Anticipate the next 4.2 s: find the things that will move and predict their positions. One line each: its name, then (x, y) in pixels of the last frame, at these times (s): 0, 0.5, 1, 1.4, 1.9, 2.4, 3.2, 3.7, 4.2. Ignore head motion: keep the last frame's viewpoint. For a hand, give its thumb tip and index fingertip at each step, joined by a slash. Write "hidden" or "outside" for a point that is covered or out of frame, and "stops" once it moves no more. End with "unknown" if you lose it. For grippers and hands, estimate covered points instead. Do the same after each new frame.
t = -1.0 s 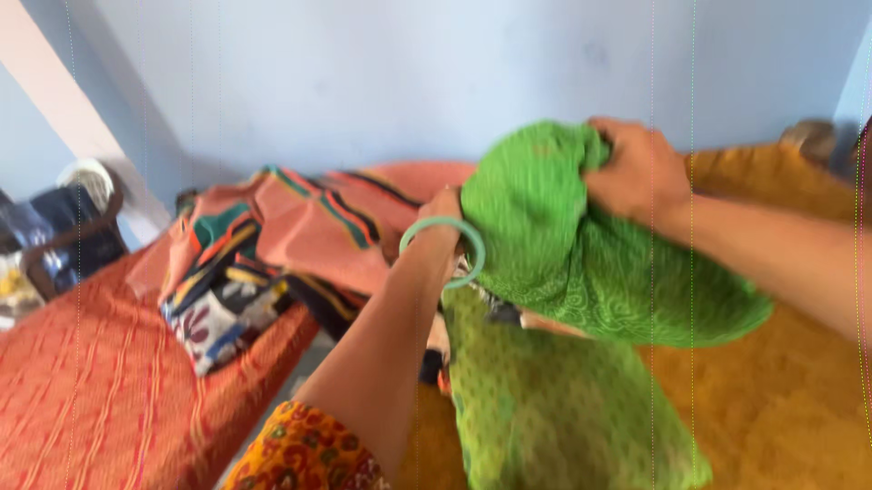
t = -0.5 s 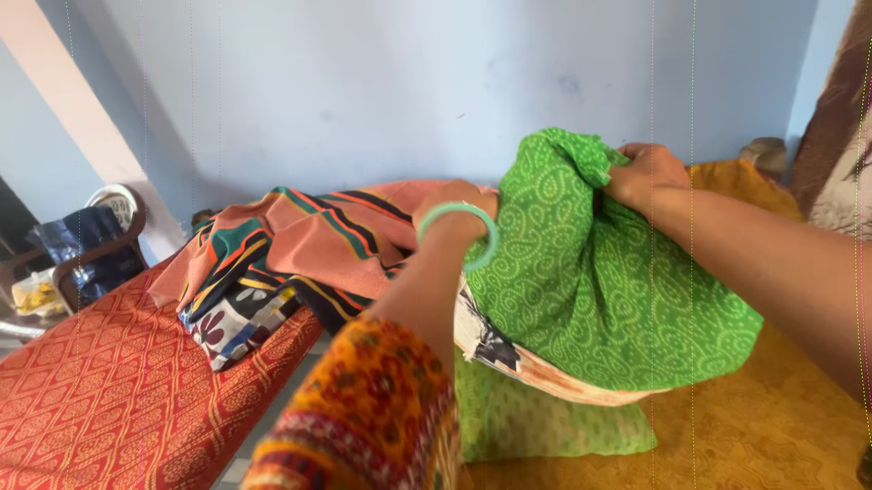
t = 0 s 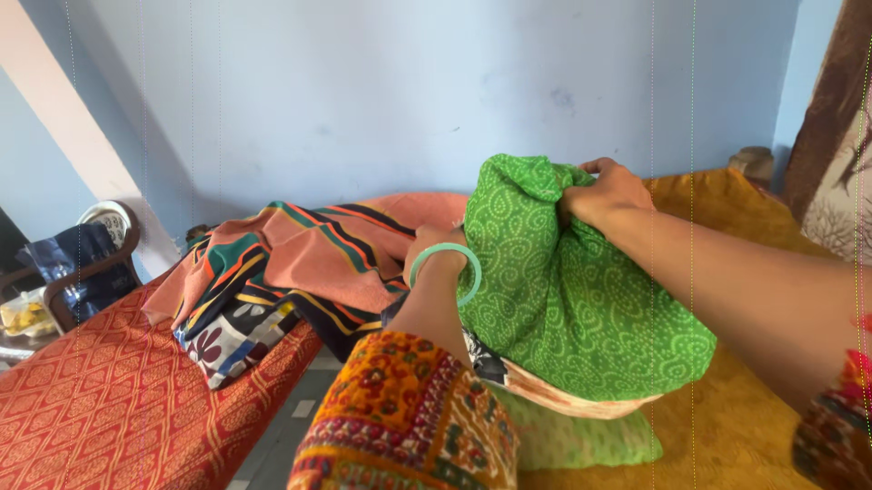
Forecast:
pillow in green paisley cover: (575, 293) (570, 269) (545, 194) (552, 275) (551, 263) (559, 272) (562, 254) (543, 262) (548, 258)
left hand: (459, 221)/(433, 240) (438, 153)/(442, 179) (415, 59)/(426, 89) (427, 126)/(436, 169) (503, 160)/(444, 181) (502, 214)/(453, 206) (492, 147)/(465, 161) (448, 199)/(444, 188) (494, 193)/(465, 154)
right hand: (569, 211)/(586, 175) (564, 192)/(596, 144) (540, 122)/(564, 66) (538, 218)/(525, 173) (549, 205)/(537, 161) (549, 218)/(542, 167) (558, 199)/(568, 156) (531, 208)/(535, 167) (530, 198)/(534, 160)

